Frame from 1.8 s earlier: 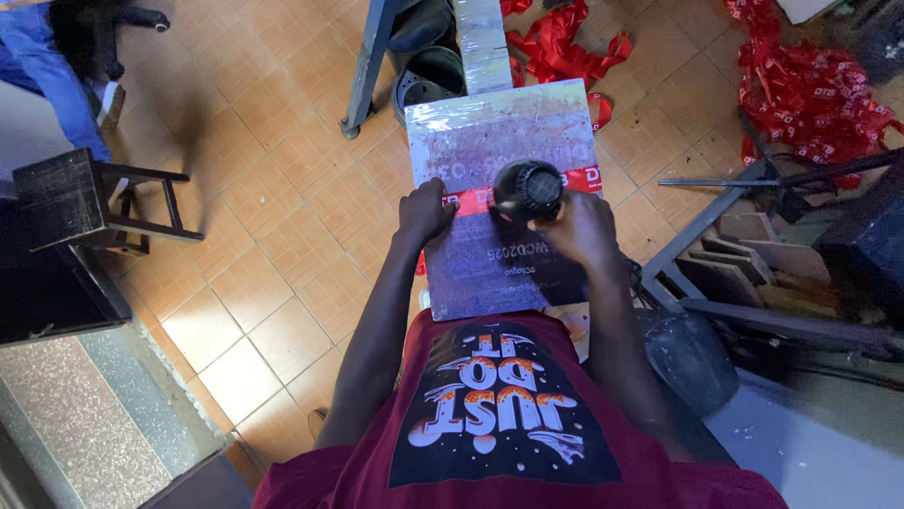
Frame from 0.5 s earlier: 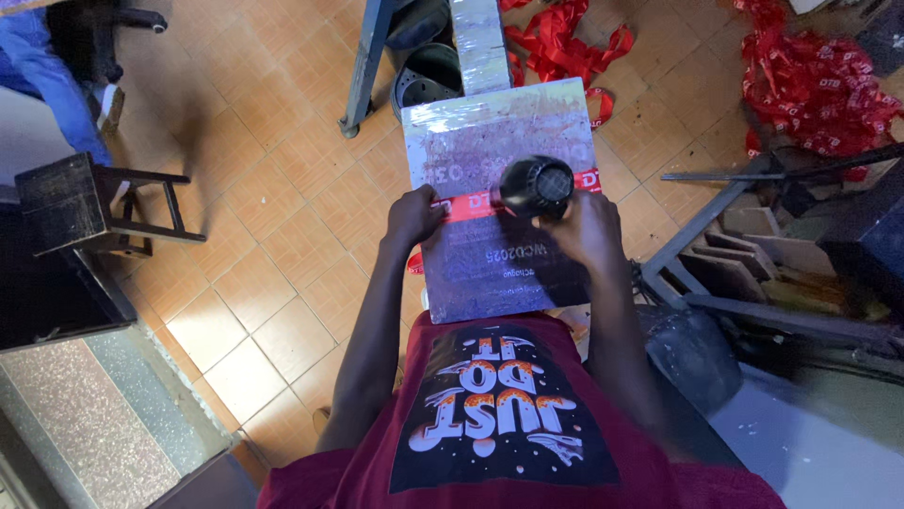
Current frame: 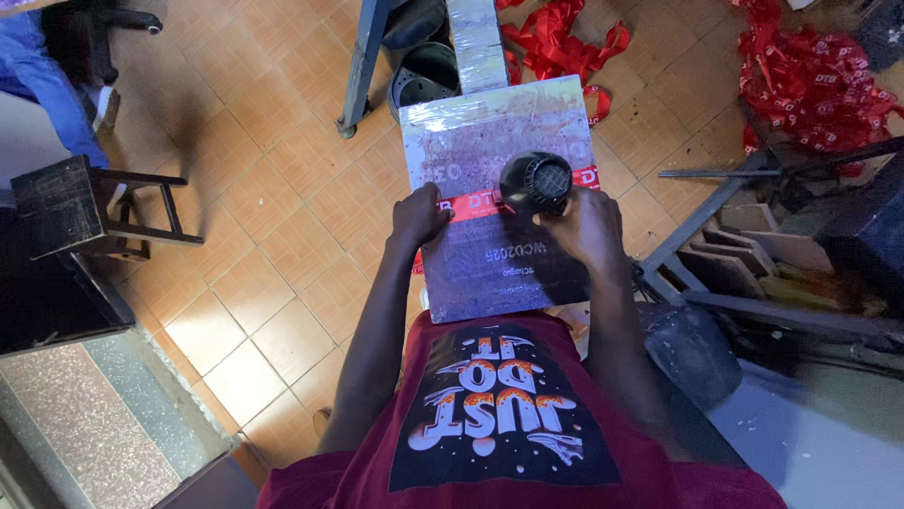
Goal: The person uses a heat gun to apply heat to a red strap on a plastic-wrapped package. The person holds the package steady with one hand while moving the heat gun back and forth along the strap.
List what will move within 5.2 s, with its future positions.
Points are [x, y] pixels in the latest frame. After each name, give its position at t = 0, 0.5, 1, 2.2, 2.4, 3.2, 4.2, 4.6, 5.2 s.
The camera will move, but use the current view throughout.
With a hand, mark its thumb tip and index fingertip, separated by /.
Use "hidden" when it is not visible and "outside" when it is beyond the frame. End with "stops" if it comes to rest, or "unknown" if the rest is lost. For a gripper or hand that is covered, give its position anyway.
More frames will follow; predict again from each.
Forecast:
black heat gun (hair dryer style): [537, 185] [534, 180] [513, 196] [537, 187] [529, 188] [581, 180] [525, 200] [500, 205] [491, 201]
red strap with white lettering: [483, 202] [480, 203] [468, 205] [484, 202] [479, 203] [519, 199] [476, 206] [543, 187] [539, 185]
left hand: [450, 214]/[436, 201] [450, 212]/[437, 198] [453, 218]/[437, 198] [453, 219]/[438, 196] [457, 219]/[441, 197] [499, 206]/[495, 198] [452, 224]/[439, 206] stops
right hand: [540, 218]/[556, 210] [533, 216]/[551, 207] [517, 229]/[534, 220] [537, 222]/[555, 213] [532, 217]/[546, 212] [577, 216]/[595, 214] [530, 229]/[545, 222] [511, 237]/[527, 225] [505, 231]/[518, 220]

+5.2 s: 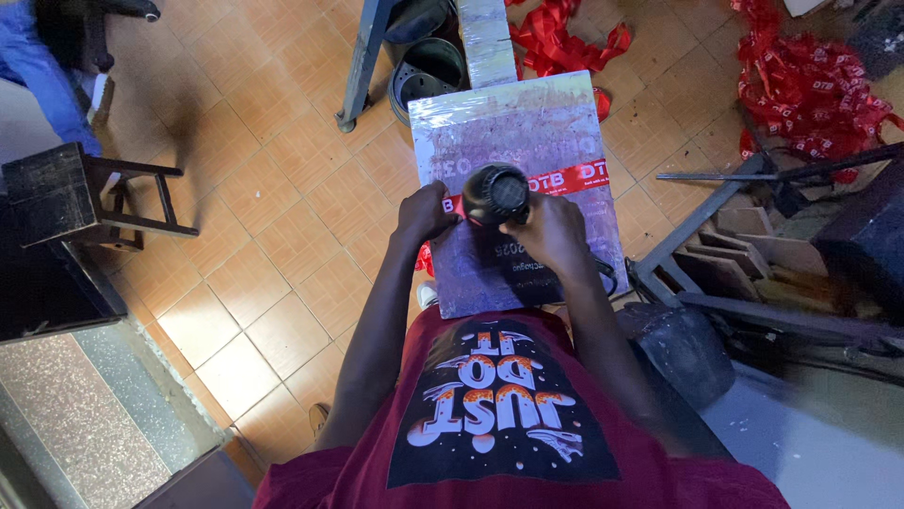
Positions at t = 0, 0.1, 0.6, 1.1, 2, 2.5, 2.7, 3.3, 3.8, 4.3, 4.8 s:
black heat gun (hair dryer style): [496, 197] [492, 196] [537, 184] [528, 196] [568, 190] [581, 186] [582, 190] [527, 198] [540, 184] [542, 176] [514, 189]
red strap with white lettering: [542, 182] [539, 183] [485, 200] [478, 201] [513, 196] [511, 204] [507, 196] [475, 199] [483, 196] [487, 194] [552, 179]
left hand: [456, 221]/[445, 200] [457, 221]/[445, 200] [458, 221]/[444, 201] [458, 221]/[446, 201] [496, 200]/[488, 190] [480, 210]/[478, 206] [459, 204]/[458, 202] [460, 206]/[449, 194] [463, 208]/[450, 196] [464, 208]/[452, 195] [465, 215]/[452, 194]
right hand: [509, 227]/[523, 217] [504, 226]/[518, 216] [540, 214]/[557, 206] [534, 228]/[550, 219] [569, 223]/[586, 218] [581, 222]/[598, 217] [583, 225]/[599, 220] [534, 227]/[549, 219] [543, 215]/[560, 212] [546, 203]/[560, 203] [521, 217]/[534, 212]

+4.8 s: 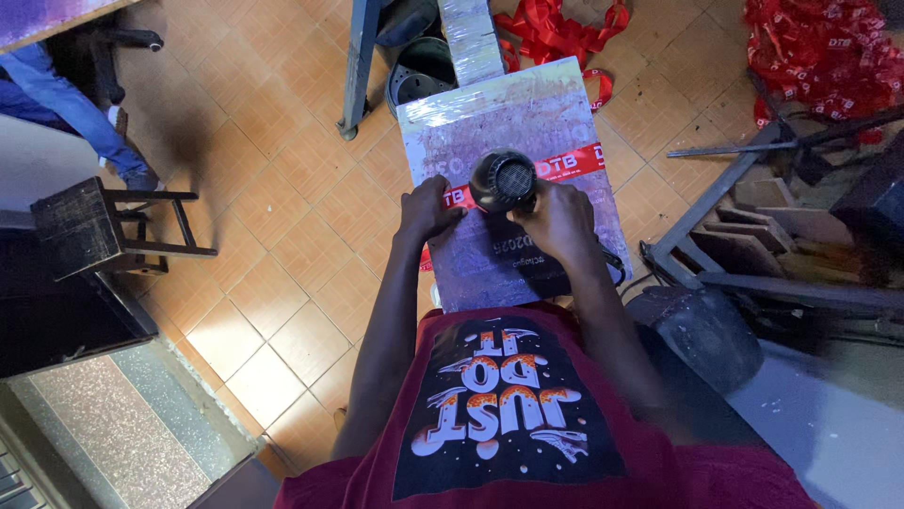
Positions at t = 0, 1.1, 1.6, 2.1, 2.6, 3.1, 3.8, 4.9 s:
black heat gun (hair dryer style): [504, 184] [562, 175] [561, 175] [530, 187] [552, 171] [504, 196] [528, 196] [557, 194]
red strap with white lettering: [548, 168] [500, 185] [506, 190] [475, 199] [493, 194] [546, 174] [476, 197] [476, 198]
left hand: [462, 213]/[448, 193] [465, 207]/[451, 193] [491, 192]/[482, 188] [446, 205]/[438, 202] [453, 222]/[439, 202] [455, 222]/[440, 200] [451, 222]/[435, 200] [446, 206]/[442, 200]
right hand: [514, 211]/[528, 205] [565, 208]/[583, 205] [562, 209]/[582, 206] [537, 220]/[552, 205] [554, 207]/[573, 200] [513, 227]/[529, 218] [532, 230]/[549, 221] [540, 236]/[551, 222]

